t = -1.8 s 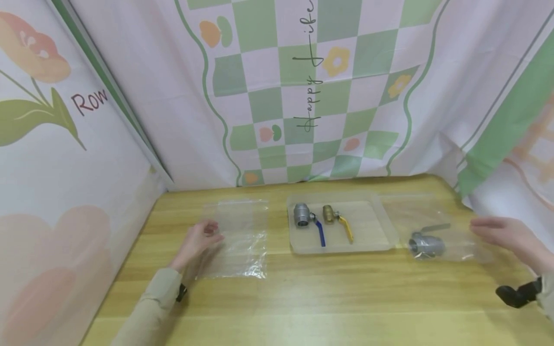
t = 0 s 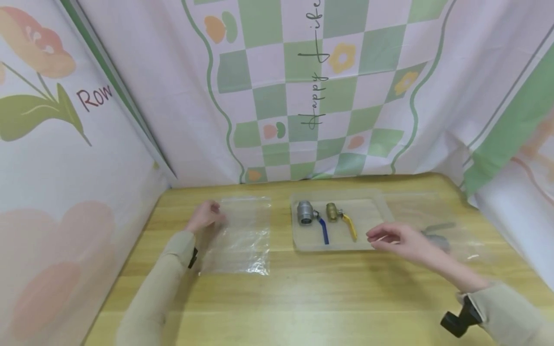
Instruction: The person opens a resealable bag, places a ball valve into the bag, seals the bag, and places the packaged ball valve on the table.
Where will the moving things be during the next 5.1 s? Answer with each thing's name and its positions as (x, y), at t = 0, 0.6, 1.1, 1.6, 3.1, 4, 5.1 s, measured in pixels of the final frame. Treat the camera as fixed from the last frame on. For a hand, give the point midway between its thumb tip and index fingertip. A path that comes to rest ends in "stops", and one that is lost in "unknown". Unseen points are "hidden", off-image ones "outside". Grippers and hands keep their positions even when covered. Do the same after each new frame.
right hand: (381, 240) (339, 262) (311, 265) (290, 263) (282, 259) (285, 257) (281, 263)

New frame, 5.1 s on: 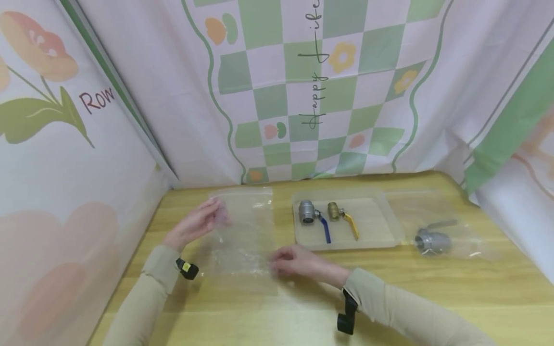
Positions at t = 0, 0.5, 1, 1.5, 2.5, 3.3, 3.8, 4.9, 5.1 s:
clear resealable plastic bag: (243, 240) (260, 249) (278, 258) (292, 269) (304, 271) (310, 273) (313, 273) (309, 275) (309, 276)
left hand: (233, 205) (249, 205) (262, 215) (276, 222) (290, 230) (306, 242) (308, 240) (312, 246) (313, 246)
right hand: (284, 262) (301, 273) (320, 281) (335, 285) (349, 265) (347, 244) (346, 241) (347, 249) (347, 251)

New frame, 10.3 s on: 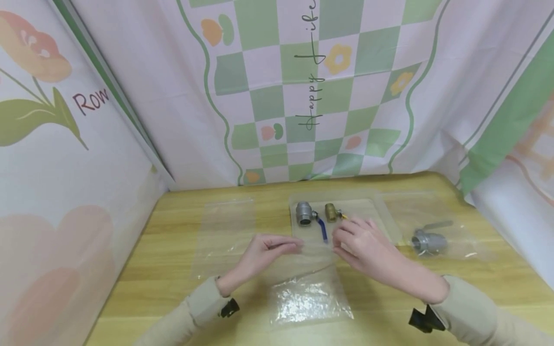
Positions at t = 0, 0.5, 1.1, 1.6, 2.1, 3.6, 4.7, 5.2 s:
left hand: (310, 244) (313, 250) (316, 254) (315, 254) (314, 252) (312, 251) (308, 249) (304, 246)
right hand: (345, 248) (349, 258) (349, 259) (350, 259) (347, 259) (348, 255) (354, 248) (354, 245)

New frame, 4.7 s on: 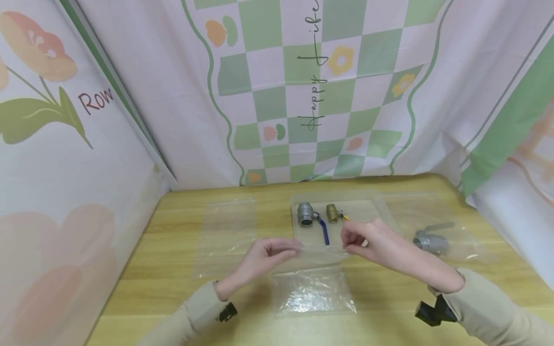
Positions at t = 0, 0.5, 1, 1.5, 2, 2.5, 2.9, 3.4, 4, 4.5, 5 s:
left hand: (309, 249) (306, 246) (314, 240) (328, 247) (331, 251) (327, 252) (328, 255) (324, 253) (321, 250) (321, 251) (316, 254)

